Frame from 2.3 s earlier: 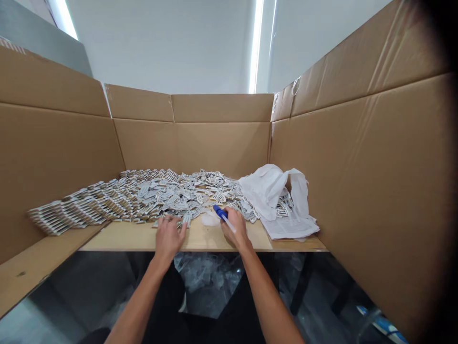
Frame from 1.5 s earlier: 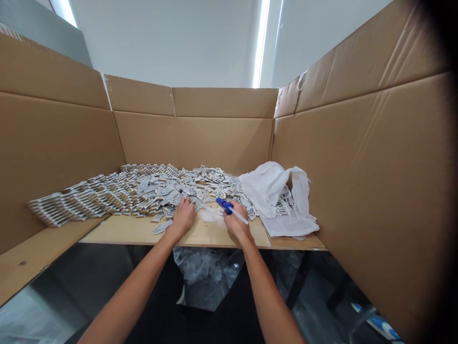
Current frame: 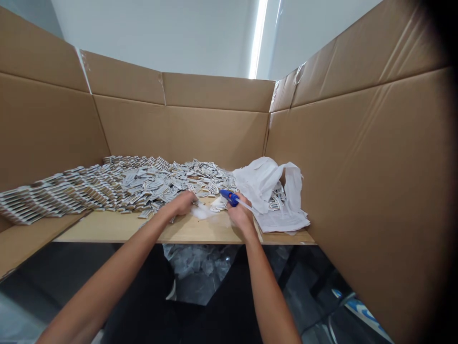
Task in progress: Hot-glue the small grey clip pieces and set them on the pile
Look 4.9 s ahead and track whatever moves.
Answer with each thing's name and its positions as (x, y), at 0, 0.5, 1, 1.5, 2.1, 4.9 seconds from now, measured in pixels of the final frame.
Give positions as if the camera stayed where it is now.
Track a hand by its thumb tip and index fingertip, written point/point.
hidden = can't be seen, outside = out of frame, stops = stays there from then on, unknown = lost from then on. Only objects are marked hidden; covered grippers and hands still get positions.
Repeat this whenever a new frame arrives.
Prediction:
left hand: (190, 207)/(199, 203) (188, 203)/(197, 202) (193, 200)/(200, 190) unknown

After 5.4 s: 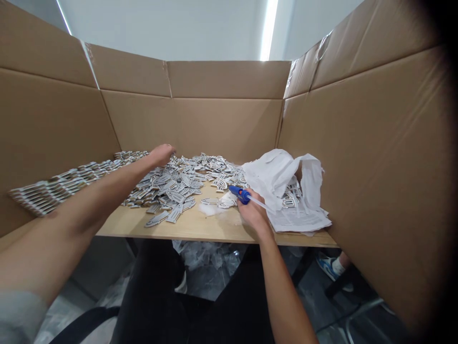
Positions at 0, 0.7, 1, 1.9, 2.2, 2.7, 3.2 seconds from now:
left hand: (170, 159)/(175, 157) (196, 194)/(204, 185) (194, 193)/(198, 188) (210, 205)/(209, 201) (209, 200)/(209, 196) (194, 178)/(195, 178) (206, 181)/(200, 185)

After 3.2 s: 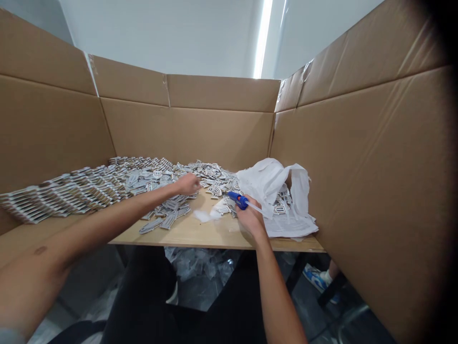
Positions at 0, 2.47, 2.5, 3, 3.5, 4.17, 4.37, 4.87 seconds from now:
blue hot glue gun: (240, 201) (248, 199) (248, 199) (245, 199) (246, 199) (234, 203) (232, 200) (219, 203)
small bunch of grey clip pieces: hidden hidden hidden hidden (213, 183) (203, 203) (205, 204) (200, 215)
left hand: (202, 188)/(195, 192) (181, 170)/(178, 168) (181, 170)/(178, 168) (218, 199)/(214, 188) (217, 190)/(216, 184) (205, 207)/(206, 201) (207, 206)/(201, 194) (207, 214)/(204, 214)
right hand: (238, 206)/(237, 203) (247, 203)/(246, 200) (246, 203)/(245, 200) (243, 203)/(242, 202) (244, 203)/(243, 200) (232, 205)/(232, 199) (226, 204)/(226, 202) (214, 208)/(216, 204)

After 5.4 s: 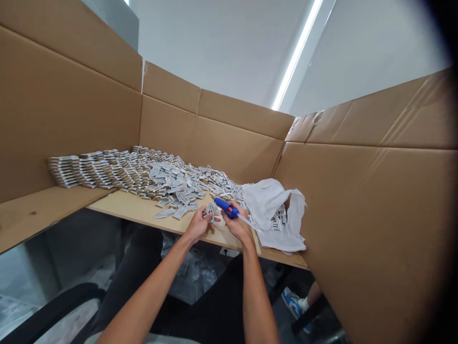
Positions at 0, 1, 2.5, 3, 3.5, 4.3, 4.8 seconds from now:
blue hot glue gun: (228, 208) (222, 209) (222, 214) (222, 214) (222, 214) (220, 215) (228, 211)
right hand: (223, 212)/(223, 210) (218, 213)/(218, 210) (213, 218)/(213, 219) (215, 217)/(216, 222) (215, 218)/(217, 222) (212, 218)/(215, 224) (221, 213)/(226, 218)

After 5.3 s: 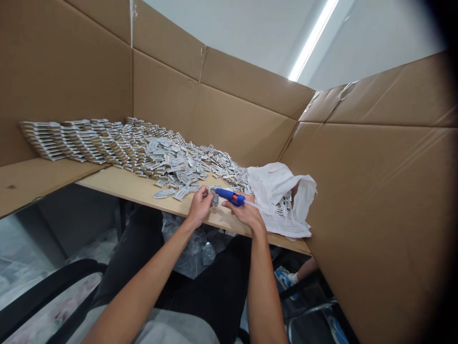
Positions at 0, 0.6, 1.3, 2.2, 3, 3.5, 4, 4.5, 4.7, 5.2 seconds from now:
small bunch of grey clip pieces: (213, 197) (211, 196) (212, 196) (211, 197) (196, 192) (212, 199) (202, 195) (201, 193) (201, 194) (205, 199)
left hand: (215, 192)/(210, 197) (213, 193)/(210, 197) (213, 194)/(209, 198) (213, 193)/(210, 196) (197, 193)/(193, 187) (220, 198)/(221, 197) (211, 193)/(210, 192) (210, 193)/(209, 191) (209, 193)/(210, 191) (210, 198)/(215, 198)
right hand: (224, 200)/(230, 205) (223, 200)/(229, 204) (223, 200)/(229, 206) (226, 191)/(230, 198) (229, 201)/(228, 199) (221, 200)/(225, 201) (224, 202)/(226, 199) (228, 196)/(232, 192) (230, 195)/(235, 191) (233, 196)/(236, 191)

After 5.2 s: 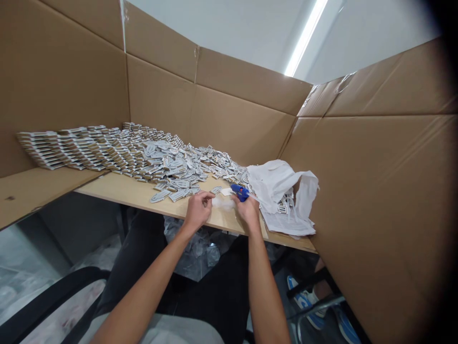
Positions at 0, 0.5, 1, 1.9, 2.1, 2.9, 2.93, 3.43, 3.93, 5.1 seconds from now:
blue hot glue gun: (240, 192) (234, 197) (233, 197) (236, 190) (232, 192) (230, 190) (229, 189) (227, 190) (221, 192) hidden
small bunch of grey clip pieces: (206, 201) (208, 191) (210, 182) (209, 196) (209, 196) (213, 197) (213, 196) (213, 198) (210, 199) (207, 192)
left hand: (211, 200)/(216, 199) (219, 193)/(219, 196) (214, 186)/(216, 184) (218, 196)/(209, 193) (220, 197)/(210, 192) (223, 203)/(217, 199) (224, 203)/(218, 200) (224, 203)/(221, 200) (223, 198)/(221, 195) (215, 196)/(213, 192)
right hand: (234, 196)/(237, 191) (233, 203)/(231, 199) (232, 203)/(231, 202) (230, 196)/(233, 192) (226, 197)/(229, 194) (223, 194)/(227, 191) (223, 194)/(227, 191) (220, 194)/(226, 192) (218, 194)/(221, 192) unknown

